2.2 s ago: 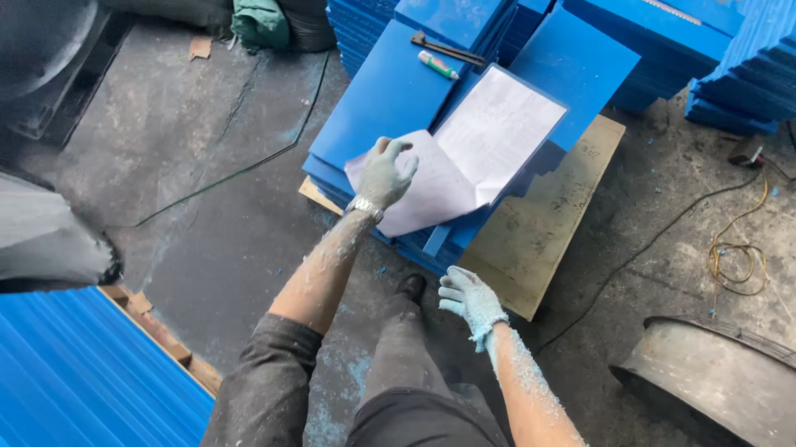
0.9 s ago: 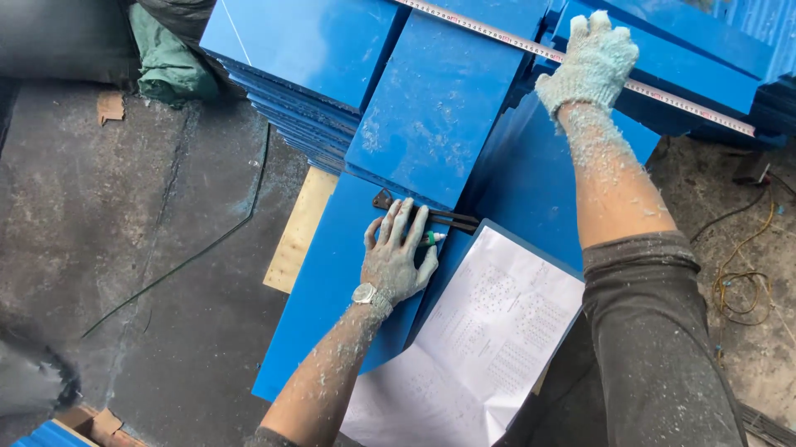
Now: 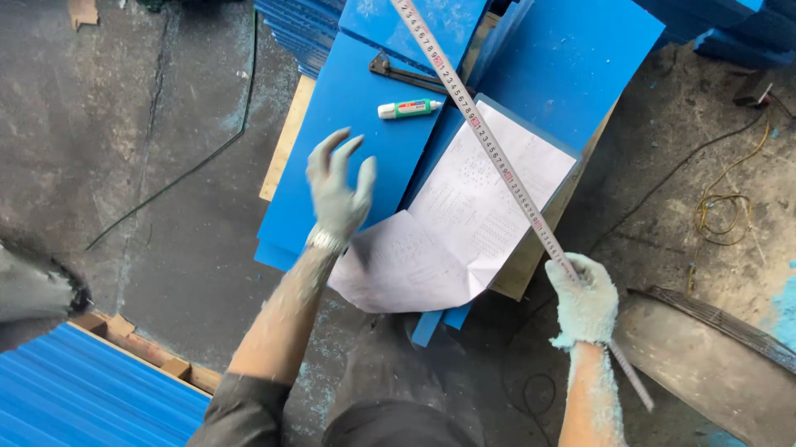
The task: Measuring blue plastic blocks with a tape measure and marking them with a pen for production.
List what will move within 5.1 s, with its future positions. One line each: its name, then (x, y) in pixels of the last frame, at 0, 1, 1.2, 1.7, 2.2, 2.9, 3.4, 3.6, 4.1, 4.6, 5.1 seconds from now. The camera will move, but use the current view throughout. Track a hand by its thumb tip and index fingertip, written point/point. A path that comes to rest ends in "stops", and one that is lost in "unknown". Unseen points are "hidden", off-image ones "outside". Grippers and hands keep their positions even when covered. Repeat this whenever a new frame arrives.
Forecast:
tape measure strip: (488, 143) (546, 182) (544, 170) (491, 230) (498, 228) (512, 224) (512, 224) (512, 224) (503, 221) (567, 305) outside
silver and blue pen: hidden (422, 244) (418, 253) (406, 283) (485, 283) (441, 228) (419, 208) (368, 168) (361, 209) (373, 275) outside
white printed paper sheet: (400, 264) (452, 183) (568, 222) stops
light knit work glove: hidden hidden hidden hidden hidden (511, 396) (472, 378) (439, 257) (407, 309) (407, 309) hidden
left hand: (372, 159)/(364, 138) (428, 204)/(418, 193) (423, 240)/(411, 220) (406, 303)/(411, 294) (504, 285)/(505, 295) (480, 236)/(481, 240) (441, 208)/(445, 214) (384, 166)/(392, 173) (379, 203)/(383, 209) (402, 289)/(370, 254) outside
right hand: (549, 264)/(568, 260) (570, 294)/(589, 284) (563, 294)/(581, 284) (517, 276)/(523, 262) (506, 286)/(518, 268) (521, 323)/(506, 304) (479, 284)/(482, 269) (479, 359)/(482, 310) (485, 215)/(497, 210) (606, 356)/(602, 354) outside

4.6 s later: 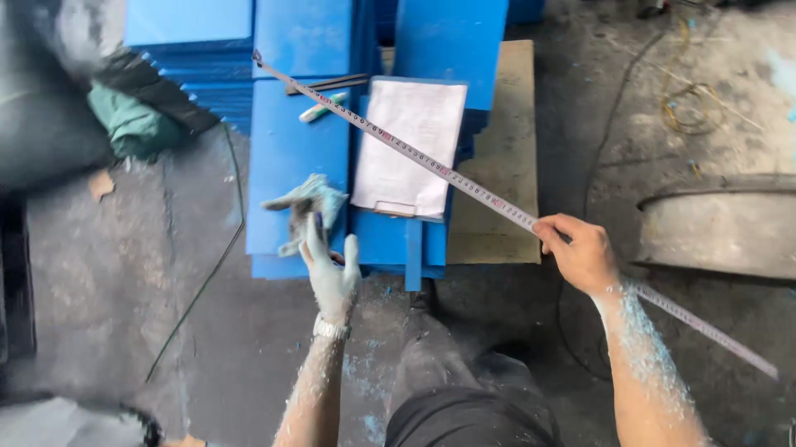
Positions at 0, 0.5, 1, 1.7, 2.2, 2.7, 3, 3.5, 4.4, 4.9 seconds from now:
tape measure strip: (488, 199) (582, 389) outside outside outside hidden hidden hidden hidden hidden
silver and blue pen: (320, 233) (658, 444) outside outside outside hidden hidden hidden hidden outside
left hand: (352, 240)/(312, 217) outside outside outside outside unknown
right hand: (535, 228)/(532, 229) outside/(630, 439) outside outside outside unknown

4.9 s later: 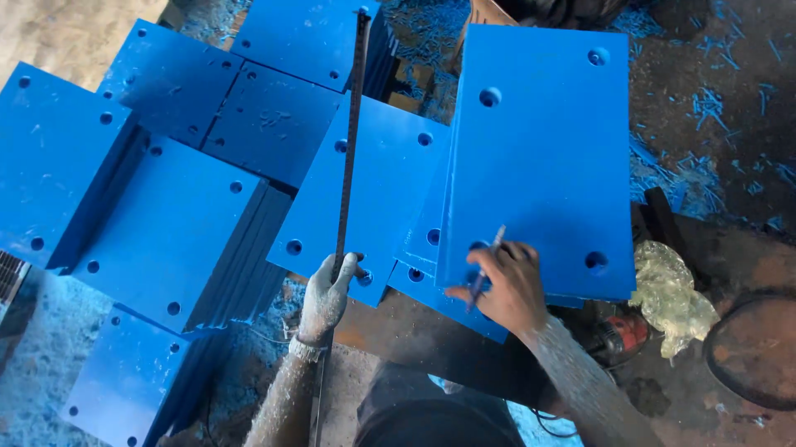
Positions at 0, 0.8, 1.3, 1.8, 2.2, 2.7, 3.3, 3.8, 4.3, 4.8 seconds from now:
tape measure strip: (342, 242) (412, 182) (417, 240) (445, 313) (457, 290) (448, 273) (467, 301) (523, 313) (548, 298) (557, 301)
silver and blue pen: (486, 267) (699, 367) (718, 357) (562, 320) (602, 311) (558, 328) (578, 325) (616, 326) (655, 317) (675, 322)
blue plastic plate with four holes: (541, 161) (599, 205) (597, 222) stops
left hand: (352, 258)/(362, 267) (432, 208)/(423, 210) (421, 286)/(407, 265) (472, 314)/(464, 314) (403, 261)/(397, 262) (431, 264)/(441, 256) (455, 291)/(451, 282) (422, 291)/(416, 286) (302, 227)/(269, 216) (391, 270)/(394, 261)
right hand: (452, 287)/(470, 261) (667, 387)/(672, 359) (689, 347)/(712, 325) (528, 300)/(527, 295) (560, 308)/(571, 300) (516, 312)/(524, 313) (535, 310)/(547, 298) (575, 322)/(584, 318) (617, 311)/(628, 306) (632, 316)/(647, 310)

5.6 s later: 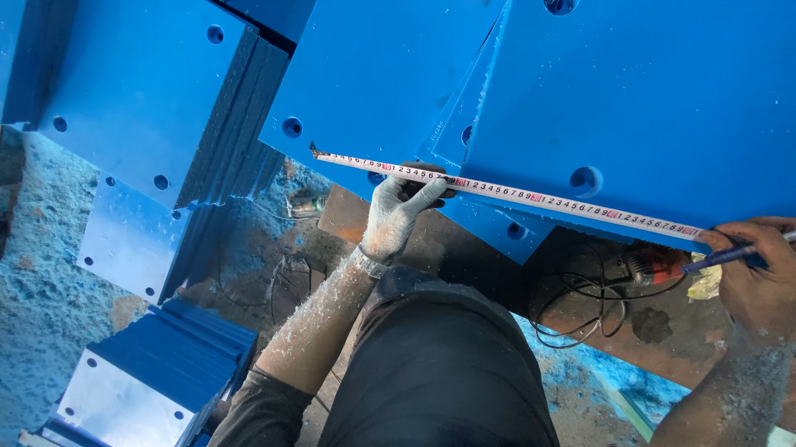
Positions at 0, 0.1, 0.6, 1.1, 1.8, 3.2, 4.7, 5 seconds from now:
tape measure strip: (616, 216) (613, 215) (614, 217) (613, 211) (616, 222) (610, 217) (630, 221) (632, 221)
silver and blue pen: (752, 250) (753, 248) (748, 255) (759, 252) (620, 259) (624, 247) (605, 249) (607, 249)
right hand: (712, 233)/(727, 229) (710, 234)/(726, 230) (711, 236)/(727, 236) (736, 232)/(754, 219) (569, 247)/(590, 236) (567, 231)/(583, 220) (554, 225)/(562, 219) (554, 224)/(561, 217)

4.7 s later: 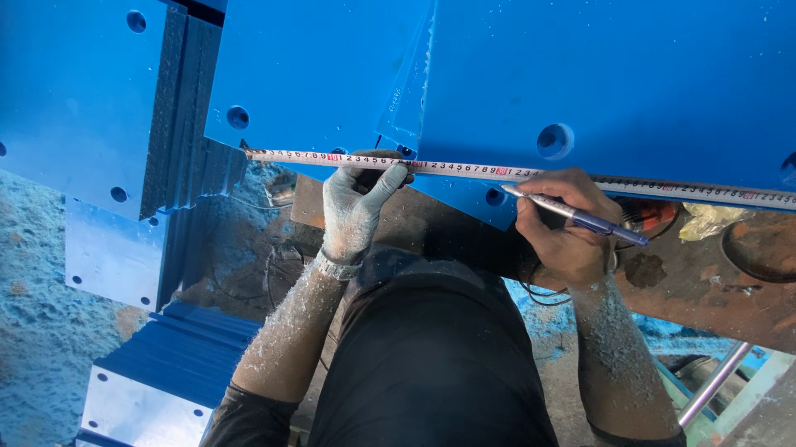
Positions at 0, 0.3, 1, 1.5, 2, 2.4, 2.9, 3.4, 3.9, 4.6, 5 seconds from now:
tape measure strip: (597, 183) (599, 182) (573, 178) (585, 47) outside outside outside outside outside outside outside
silver and blue pen: (573, 215) (575, 214) (599, 198) (678, 48) outside outside outside outside outside outside outside
blue plastic plate with four holes: (641, 72) (641, 72) (641, 72) (641, 72) (664, 22) (666, 92) (732, 100) stops
left hand: (404, 170)/(395, 157) (403, 169)/(395, 159) (402, 180)/(397, 165) (410, 176)/(410, 172) (422, 144)/(418, 138) (440, 123)/(436, 119) (452, 115)/(440, 114) (451, 114)/(441, 116) (455, 104)/(446, 107) stops
right hand: (519, 195)/(526, 188) (519, 195)/(525, 187) (558, 180)/(579, 156) (638, 4)/(640, 1) outside (769, 7)/outside outside (571, 8)/outside (562, 5)/outside outside outside

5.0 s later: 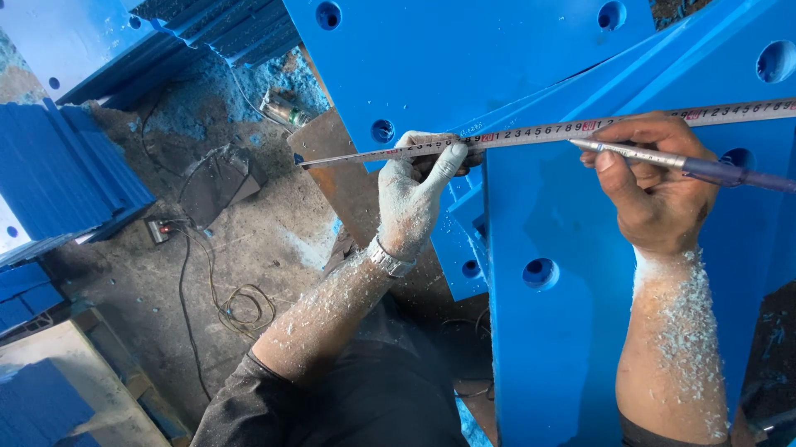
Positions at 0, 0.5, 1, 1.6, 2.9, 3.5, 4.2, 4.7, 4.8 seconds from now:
tape measure strip: (682, 118) (690, 127) (694, 129) (689, 129) (686, 129) (692, 129) (702, 134) (709, 137) (710, 137)
silver and blue pen: (683, 163) (686, 171) (692, 179) (695, 182) (692, 192) (699, 193) (721, 200) stops
left hand: (461, 152)/(452, 146) (465, 154)/(455, 148) (466, 156)/(458, 150) (465, 157)/(457, 153) (464, 164)/(457, 158) (464, 167)/(456, 162) stops
right hand: (598, 156)/(608, 135) (600, 163)/(615, 145) (605, 165)/(627, 150) (608, 168)/(631, 151) (605, 173)/(632, 157) (611, 177)/(639, 161) (636, 174)/(663, 161) (629, 179)/(655, 168) (625, 181)/(655, 170)

